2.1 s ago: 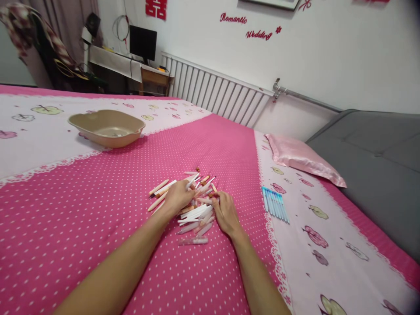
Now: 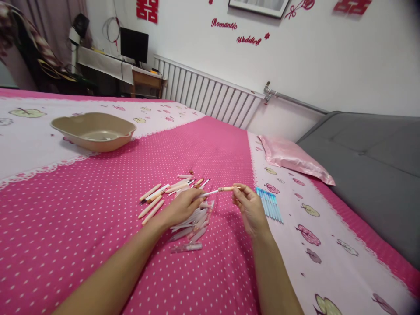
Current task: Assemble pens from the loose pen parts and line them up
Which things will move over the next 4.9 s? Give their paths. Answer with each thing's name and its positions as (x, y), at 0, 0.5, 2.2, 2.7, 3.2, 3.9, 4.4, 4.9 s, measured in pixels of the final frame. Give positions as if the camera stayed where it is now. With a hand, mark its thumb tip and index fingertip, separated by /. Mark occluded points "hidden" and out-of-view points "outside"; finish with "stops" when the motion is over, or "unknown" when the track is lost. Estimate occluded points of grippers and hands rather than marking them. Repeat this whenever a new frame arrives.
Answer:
peach pen barrel with brown end: (226, 189) (224, 191) (215, 203) stops
translucent white pen barrel: (205, 195) (206, 196) (174, 171) (171, 180) (170, 183) (171, 182) (166, 182) (158, 173)
left hand: (206, 199)/(211, 199) (207, 200)/(211, 203) (173, 172)/(180, 177) (173, 165)/(173, 189) (172, 164)/(172, 191) (174, 167)/(172, 192) (164, 162)/(169, 186) (158, 162)/(164, 179)
right hand: (235, 189)/(234, 186) (231, 190)/(230, 187) (214, 206)/(216, 200) (215, 207)/(216, 198) (211, 222)/(195, 221) (214, 225)/(208, 223) (213, 217)/(208, 211) (212, 231)/(194, 219)

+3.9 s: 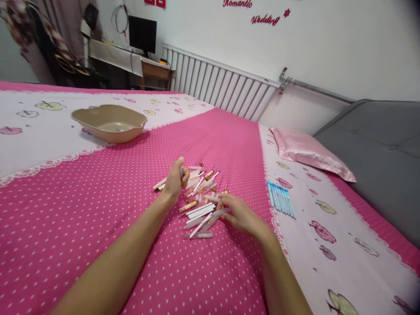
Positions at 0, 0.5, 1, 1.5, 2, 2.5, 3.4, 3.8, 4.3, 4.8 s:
translucent white pen barrel: (182, 171) (177, 171) (169, 163) (162, 156) (164, 158) stops
left hand: (185, 157)/(183, 181) (175, 151)/(180, 176) (169, 152)/(175, 168) (172, 159)/(168, 166) (174, 161)/(169, 169) (175, 162)/(170, 170) unknown
right hand: (224, 215)/(218, 213) (223, 207)/(217, 201) (222, 220)/(204, 208) (216, 223)/(208, 216) (214, 228)/(205, 213) (218, 206)/(207, 194) (224, 216)/(220, 192) (226, 218)/(223, 205) (224, 208)/(215, 201) (219, 196)/(219, 186)

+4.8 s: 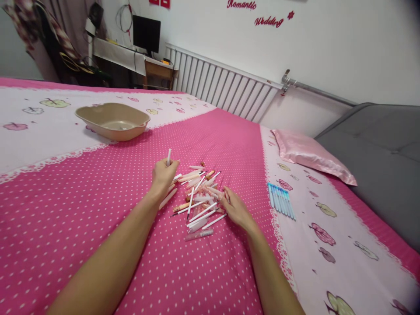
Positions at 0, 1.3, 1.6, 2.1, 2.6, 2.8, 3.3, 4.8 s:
translucent white pen barrel: (169, 157) (194, 177) (192, 176) (185, 173) (187, 175) (188, 175) (187, 175) (190, 169)
white pen refill: hidden hidden hidden (210, 230) (213, 240) (213, 240) (212, 244) (223, 200)
white pen refill: hidden (202, 211) (202, 211) (202, 210) (225, 192) (223, 195) (226, 198) (226, 198)
left hand: (177, 163)/(174, 169) (200, 188)/(196, 192) (197, 186)/(195, 190) (193, 179)/(190, 184) (194, 181)/(191, 187) (194, 182)/(191, 187) (196, 186)/(183, 190) (193, 177)/(200, 171)
right hand: (220, 195)/(220, 186) (220, 194)/(217, 192) (223, 193)/(219, 188) (218, 205)/(209, 204) (236, 199)/(232, 198) (234, 202)/(231, 199) (221, 247)/(212, 241) (225, 200)/(223, 199)

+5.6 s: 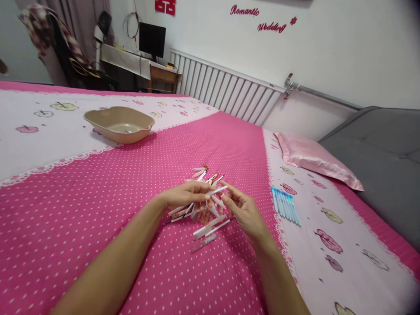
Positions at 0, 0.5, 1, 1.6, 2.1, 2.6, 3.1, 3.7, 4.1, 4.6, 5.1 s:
translucent white pen barrel: (214, 192) (201, 178) hidden hidden hidden (180, 178) stops
white pen refill: (222, 189) (250, 184) (246, 185) (245, 186) (247, 186) (249, 185) (247, 185) (232, 190) (218, 176) (207, 167) (208, 168)
pale pink pen barrel: hidden hidden (192, 181) (196, 182) (200, 180) (213, 190) (217, 199) (217, 200) (211, 186) (200, 181) (202, 183)
left hand: (214, 197)/(222, 195) (205, 190)/(209, 191) unknown
right hand: (222, 195)/(219, 183) (261, 181)/(255, 180) (257, 181)/(251, 180) (256, 181)/(251, 181) (259, 180)/(253, 181) (261, 180)/(262, 175) (263, 181)/(266, 171) (241, 185)/(238, 178) (233, 192)/(234, 176) (230, 205)/(224, 197) (227, 199)/(224, 193)

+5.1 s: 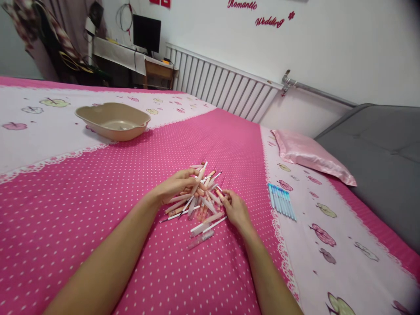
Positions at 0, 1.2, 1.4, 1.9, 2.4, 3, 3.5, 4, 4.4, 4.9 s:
peach pen barrel with brown end: (220, 195) (233, 182) (230, 183) (228, 184) (226, 186) stops
white pen refill: (205, 165) (221, 191) hidden hidden hidden hidden hidden hidden hidden hidden
pale pink pen barrel: (198, 180) (206, 202) (206, 203) (205, 204) (206, 204) (208, 208) stops
left hand: (203, 183)/(203, 180) (212, 204)/(214, 206) (212, 203)/(214, 205) (212, 202)/(215, 205) (212, 204)/(214, 205) (215, 209)/(218, 206) (214, 209)/(224, 203) (214, 211)/(218, 208) (213, 211)/(225, 202) (213, 211)/(224, 204)
right hand: (224, 196)/(221, 191) (230, 184)/(230, 180) (228, 185)/(227, 182) (224, 187)/(223, 183) (221, 190)/(222, 184) (220, 190)/(222, 179) (220, 193)/(219, 179) (219, 196)/(221, 176) (219, 194)/(219, 177) (222, 194)/(220, 174)

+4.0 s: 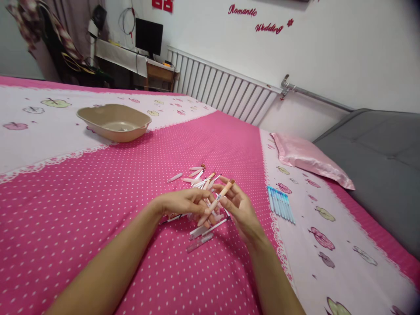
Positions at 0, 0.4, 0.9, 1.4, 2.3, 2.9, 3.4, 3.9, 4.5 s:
peach pen barrel with brown end: (226, 189) (225, 189) (224, 189) (225, 191) (227, 188) (205, 156) (211, 160) (226, 158) hidden
pale pink pen barrel: (209, 212) (209, 212) (208, 211) (209, 215) (216, 205) (198, 162) (205, 162) (219, 173) hidden
small brown pen cap: (203, 167) (203, 167) (203, 167) (203, 167) (203, 167) (203, 167) (206, 169) (236, 176) (236, 190)
left hand: (214, 214)/(218, 211) (213, 214)/(225, 205) (213, 213)/(224, 207) (214, 215)/(229, 208) (221, 215)/(220, 214) (205, 167)/(201, 172) (210, 168)/(205, 167) (237, 180)/(234, 174) unknown
right hand: (219, 198)/(221, 178) (219, 197)/(219, 179) (222, 196)/(221, 176) (218, 199)/(218, 183) (220, 194)/(222, 181) (241, 186)/(243, 178) (249, 183)/(249, 178) (248, 181)/(243, 182) (239, 188)/(236, 187)

